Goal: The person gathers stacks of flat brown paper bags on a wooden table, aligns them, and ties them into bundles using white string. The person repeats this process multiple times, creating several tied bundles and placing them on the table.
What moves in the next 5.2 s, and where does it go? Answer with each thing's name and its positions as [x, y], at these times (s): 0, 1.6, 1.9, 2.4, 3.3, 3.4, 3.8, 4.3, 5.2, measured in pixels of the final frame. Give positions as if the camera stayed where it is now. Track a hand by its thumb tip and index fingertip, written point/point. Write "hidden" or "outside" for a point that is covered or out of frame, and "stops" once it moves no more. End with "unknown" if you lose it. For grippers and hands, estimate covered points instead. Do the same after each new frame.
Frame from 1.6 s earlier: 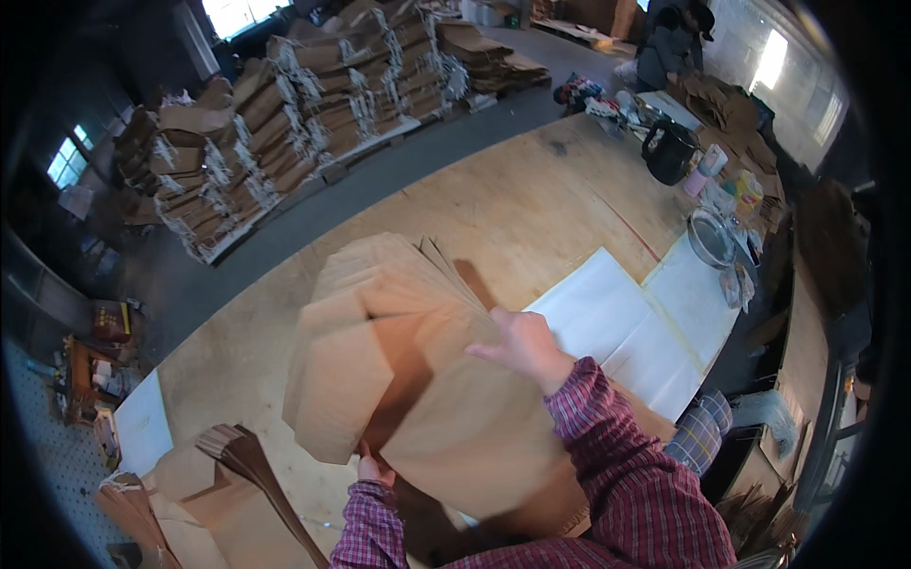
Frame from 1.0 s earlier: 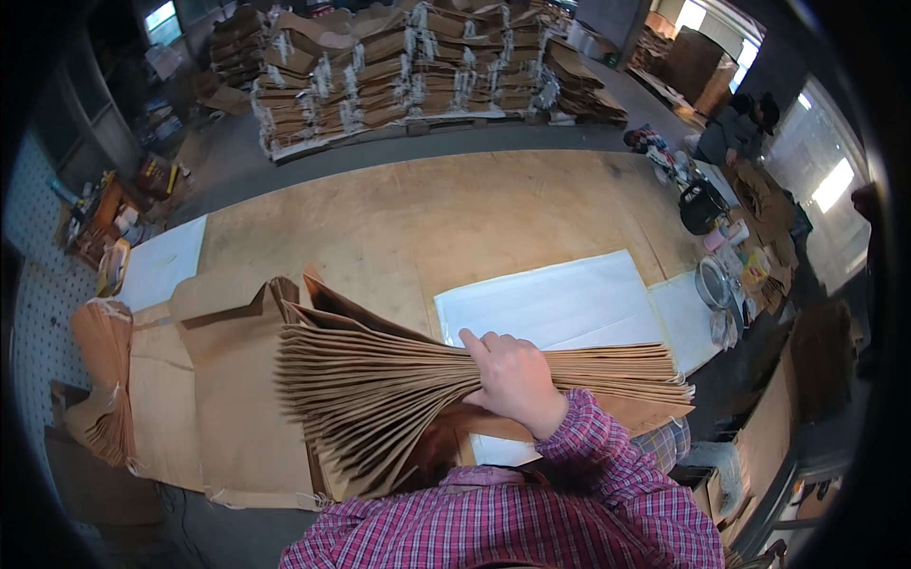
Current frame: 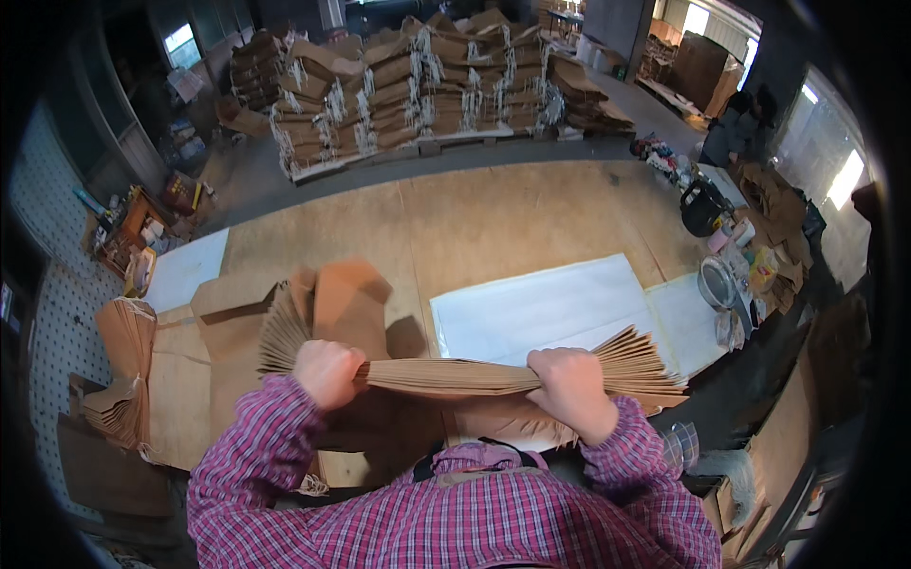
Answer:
stack of brown paper bags: [455, 384] [481, 345] [475, 344] [484, 341] [486, 342] [478, 347] [470, 346] [477, 348] [471, 342]
left hand: [365, 384]/[353, 372] [420, 370]/[420, 311] stops
right hand: [532, 389]/[540, 372] [604, 334]/[610, 306] [610, 319]/[588, 307] [581, 366]/[596, 337] [570, 372]/[575, 353] [567, 386]/[562, 367] [542, 387]/[520, 381] [584, 341]/[597, 339] [643, 327]/[624, 299]

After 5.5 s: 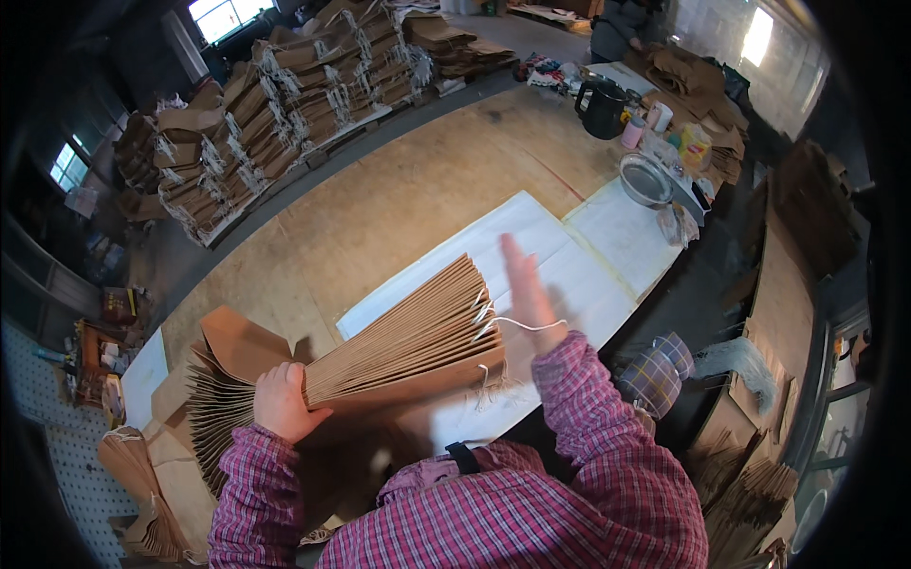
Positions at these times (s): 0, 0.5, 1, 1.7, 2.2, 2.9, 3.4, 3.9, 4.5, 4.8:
stack of brown paper bags: [359, 370] [358, 375] [357, 379] [334, 391] [337, 422] [371, 409] [344, 404] [350, 412] [361, 411] [351, 413]
left hand: [325, 411]/[303, 375] [327, 410]/[302, 382] [328, 409]/[304, 381] [304, 413]/[290, 397] [264, 443]/[262, 438] [314, 418]/[294, 389] [335, 500]/[327, 497] [262, 496]/[248, 476] [305, 353]/[320, 338] [280, 360]/[285, 368]
right hand: [514, 271]/[486, 251] [502, 318]/[500, 278] [498, 336]/[470, 349] [378, 377]/[363, 363] [440, 382]/[429, 370] [338, 417]/[326, 398] [336, 417]/[320, 398] [342, 425]/[329, 413] [337, 431]/[326, 419] [342, 435]/[327, 422]

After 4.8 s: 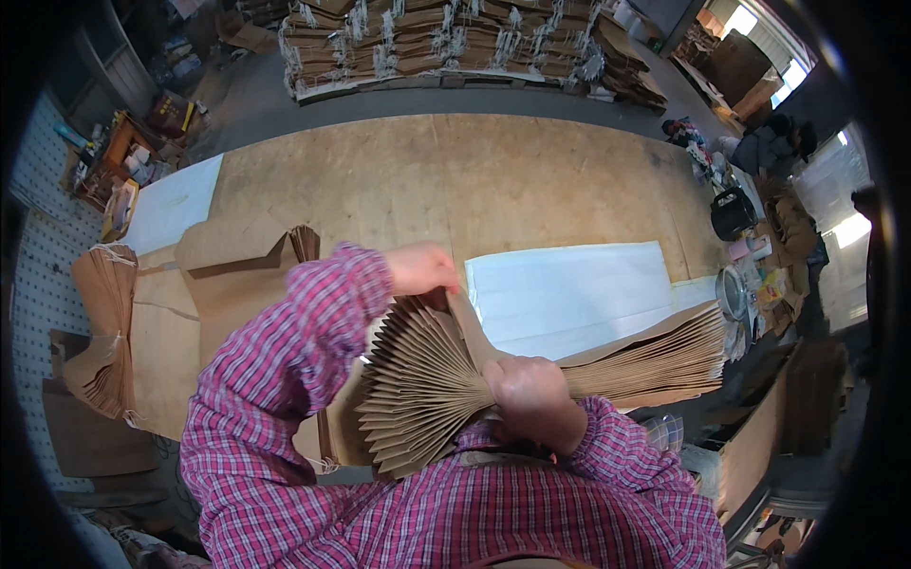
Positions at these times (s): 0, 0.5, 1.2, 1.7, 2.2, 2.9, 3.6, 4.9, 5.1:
stack of brown paper bags: [534, 384] [519, 386] [508, 381] [514, 383] [514, 379] [495, 388] [490, 393] [498, 390] [499, 387]
left hand: [457, 287]/[453, 296] [378, 305]/[402, 286] [370, 406]/[376, 358] [334, 320]/[360, 282] [336, 368]/[343, 358] [415, 474]/[416, 469] [403, 498]/[398, 498] [410, 452]/[402, 426] [404, 445]/[398, 423]
right hand: [503, 400]/[499, 382] [505, 393]/[472, 338] [502, 386]/[482, 327] stops

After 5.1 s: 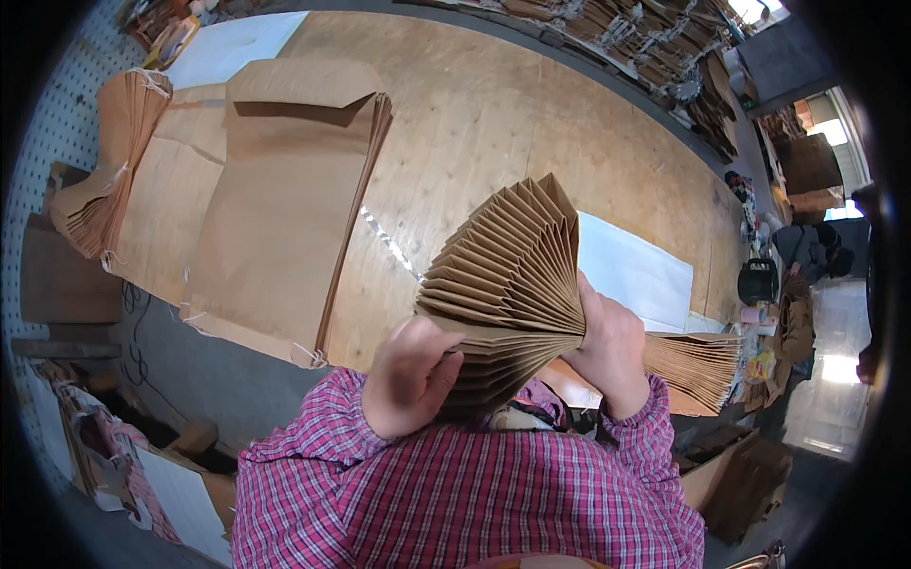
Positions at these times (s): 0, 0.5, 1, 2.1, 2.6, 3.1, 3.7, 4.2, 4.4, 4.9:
stack of brown paper bags: [576, 327] [577, 319] [582, 311] [598, 298] [615, 307] [636, 360] [615, 424] [564, 423] [548, 413] [506, 439]
left hand: [455, 359]/[458, 332] [466, 326]/[464, 302] [474, 298]/[473, 286] [504, 252]/[504, 241] [541, 246]/[536, 224] [537, 332]/[536, 319] [515, 399]/[512, 394] [527, 323]/[522, 285] [508, 304]/[495, 282] [533, 309]/[505, 296]
right hand: [552, 334]/[577, 268] [553, 334]/[577, 269] [560, 334]/[574, 272] [561, 343]/[573, 273] [556, 356]/[567, 279] [609, 364]/[629, 352] [566, 384]/[546, 377] [508, 456]/[517, 438] [477, 471]/[499, 436] [429, 498]/[443, 470]

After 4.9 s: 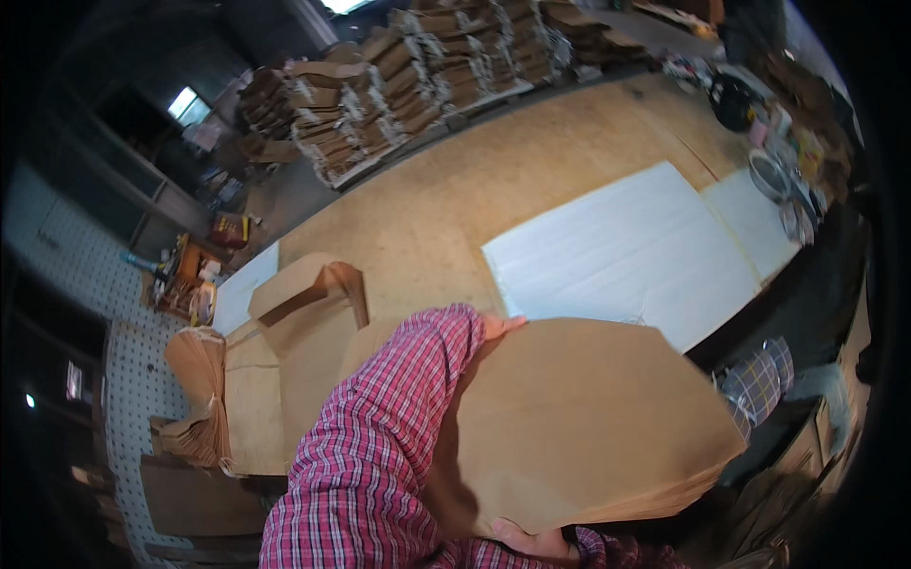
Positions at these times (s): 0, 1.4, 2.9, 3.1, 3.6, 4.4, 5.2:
stack of brown paper bags: [520, 427] [296, 371] [277, 370] [277, 370] [288, 366] [303, 363] [302, 367]
left hand: [527, 317]/[511, 328] [277, 400]/[293, 398] [258, 419]/[268, 417] [245, 390]/[249, 375] [291, 449]/[294, 430] stops
right hand: [493, 524]/[498, 491] [381, 377]/[383, 379] [388, 375]/[398, 370] [314, 350]/[323, 333] [326, 388]/[333, 382] [319, 373]/[350, 359] [317, 382]/[351, 372]

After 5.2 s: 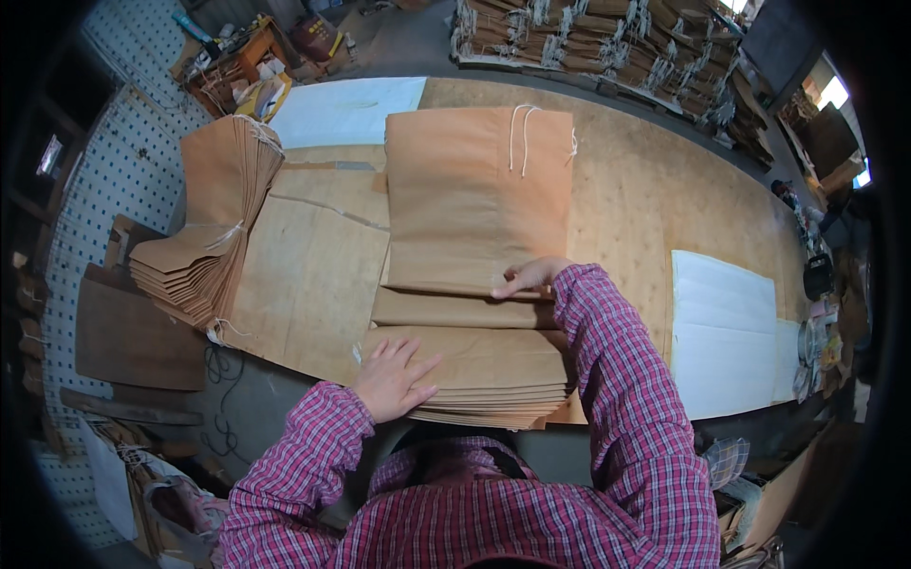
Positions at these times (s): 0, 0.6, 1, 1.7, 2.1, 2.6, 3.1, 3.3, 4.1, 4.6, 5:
flat white tying string: [580, 289] [580, 289] [580, 289] [580, 289] [580, 289] [580, 289] [580, 289] [580, 289] [578, 279] [630, 292] [619, 289]
left hand: [433, 390]/[435, 355] [434, 390]/[436, 356] [457, 398]/[441, 356] [396, 357]/[377, 331] [397, 384]/[376, 353] [388, 345]/[371, 327] [391, 260]/[377, 263] [381, 260]/[370, 259] [361, 262]/[364, 262] [297, 236]/[281, 244] [540, 274]/[535, 286]
right hand: [489, 293]/[505, 289] [515, 305]/[525, 284] [511, 403]/[514, 369] [548, 368]/[561, 352] [543, 387]/[562, 366] [533, 357]/[553, 350] [517, 294]/[542, 292] [514, 296]/[538, 298] [571, 296]/[571, 301] [538, 289]/[536, 289] [540, 289]/[535, 289]

